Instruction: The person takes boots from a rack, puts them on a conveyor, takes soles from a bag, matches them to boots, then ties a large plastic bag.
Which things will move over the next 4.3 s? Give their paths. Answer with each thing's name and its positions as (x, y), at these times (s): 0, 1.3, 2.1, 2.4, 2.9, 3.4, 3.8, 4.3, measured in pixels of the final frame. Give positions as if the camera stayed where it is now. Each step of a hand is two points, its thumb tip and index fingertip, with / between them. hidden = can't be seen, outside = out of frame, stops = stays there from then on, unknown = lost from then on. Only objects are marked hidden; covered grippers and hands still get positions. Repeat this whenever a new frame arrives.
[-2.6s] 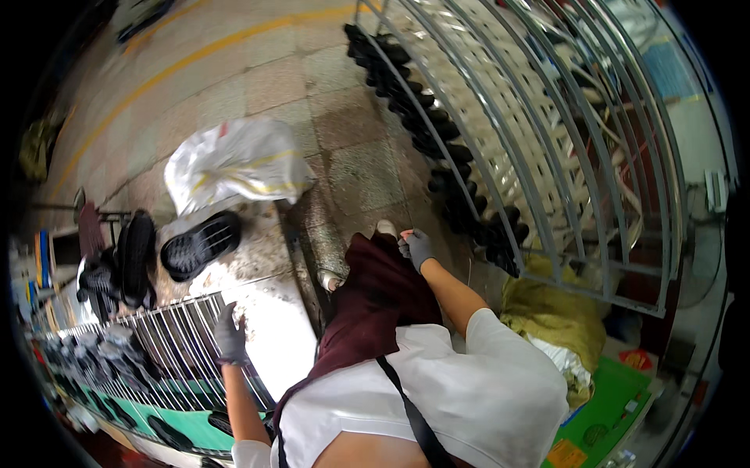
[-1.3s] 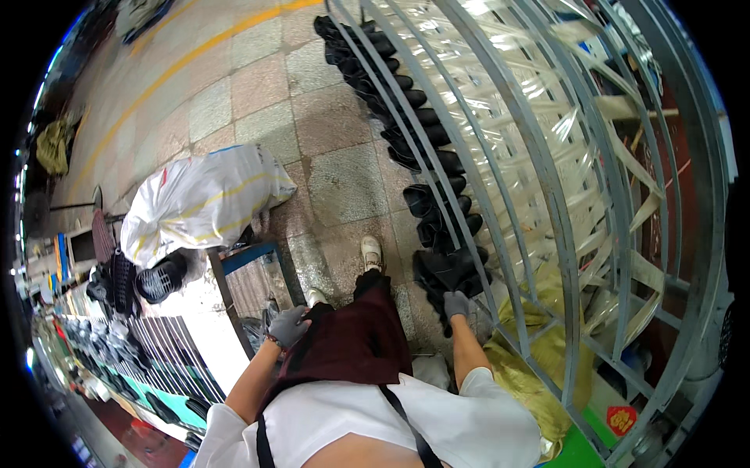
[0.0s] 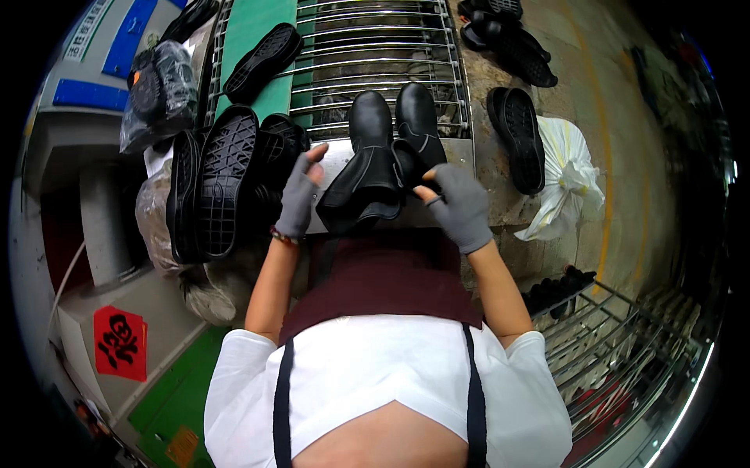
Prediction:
black boot: (418, 138) (423, 128) (376, 20) (381, 9) stops
black boot: (364, 164) (364, 164) (373, 147) (362, 158) (388, 102) (407, 80) (412, 66) (403, 60)
left hand: (321, 168)/(326, 148) (441, 128)/(448, 127) (391, 161)/(367, 128) (372, 152)/(349, 139) (397, 65)/(406, 57) (396, 87)/(402, 72) (394, 82)/(408, 67) (404, 217)/(415, 213)
right hand: (419, 190)/(430, 175) (447, 179)/(440, 185) (398, 10)/(401, 13) (408, 19)/(417, 12) (414, 104)/(392, 114) (428, 85)/(441, 77) (425, 93)/(440, 91) (431, 195)/(432, 192)

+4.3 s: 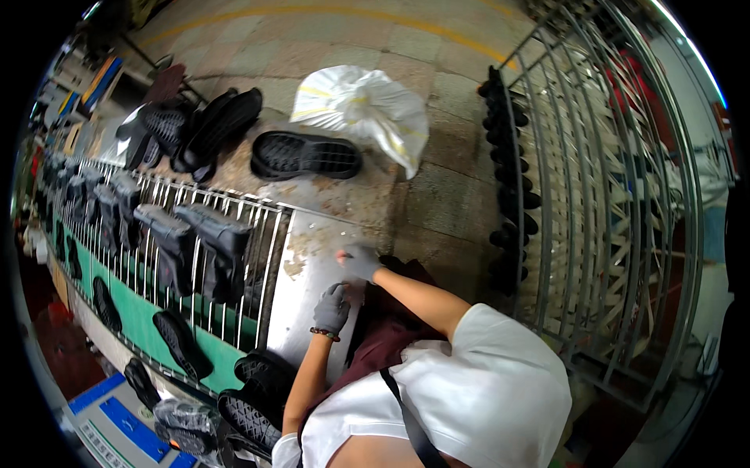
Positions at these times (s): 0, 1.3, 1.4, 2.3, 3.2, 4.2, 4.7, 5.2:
left hand: (347, 300)/(347, 287) (451, 160)/(446, 155) (443, 170)/(437, 167) (378, 255)/(369, 251) (342, 303)/(340, 311) (340, 301)/(343, 316) (342, 302)/(343, 315) (339, 298)/(339, 310)
right hand: (339, 260)/(338, 256) (529, 127)/(531, 124) (525, 126)/(528, 123) (445, 188)/(440, 179) (364, 231)/(359, 224) (359, 221)/(367, 223) stops

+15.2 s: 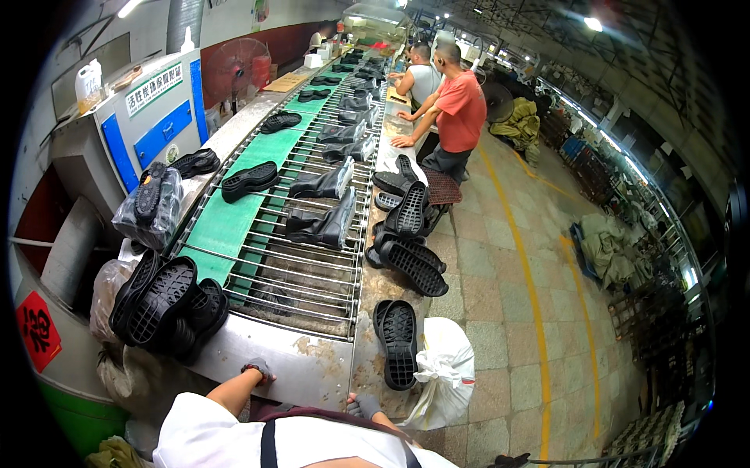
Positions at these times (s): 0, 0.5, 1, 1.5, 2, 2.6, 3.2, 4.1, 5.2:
left hand: (275, 380)/(262, 380) (275, 379)/(262, 378) (274, 379)/(261, 375) (274, 378)/(260, 375) (274, 379)/(261, 377) (276, 381)/(262, 378) (275, 380)/(261, 376) (276, 380)/(262, 379) (280, 380)/(277, 372)

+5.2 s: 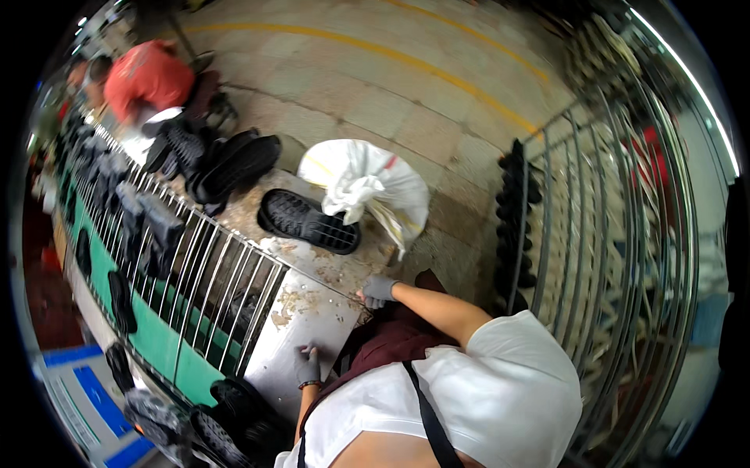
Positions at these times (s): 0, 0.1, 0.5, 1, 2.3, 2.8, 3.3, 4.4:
pair of black boots: hidden hidden (520, 160) (520, 160) (519, 159) (505, 157) (485, 140) (459, 311)
left hand: (314, 350)/(306, 348) (330, 332)/(322, 326) (410, 251)/(410, 233) (470, 221)/(464, 210) (483, 180)/(476, 179) (479, 191)/(472, 192) (471, 194)/(464, 198) (442, 316)/(442, 302)
right hand: (358, 295)/(366, 301) (390, 298)/(396, 303) (479, 316)/(476, 315) (514, 239)/(513, 241) (514, 159)/(517, 165) (504, 163)/(507, 169) (499, 140)/(503, 145) (537, 276)/(538, 286)

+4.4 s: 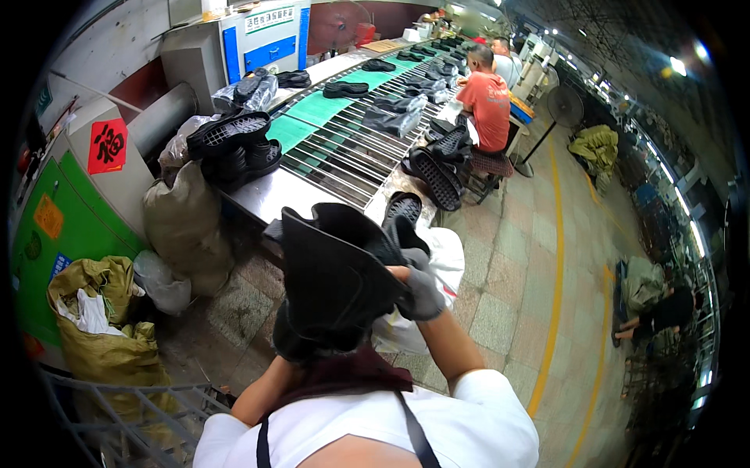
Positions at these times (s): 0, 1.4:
pair of black boots: (337, 278) (306, 187)
left hand: (321, 303)/(333, 305) (289, 175)/(299, 180)
right hand: (385, 272)/(376, 277) (279, 191)/(292, 203)

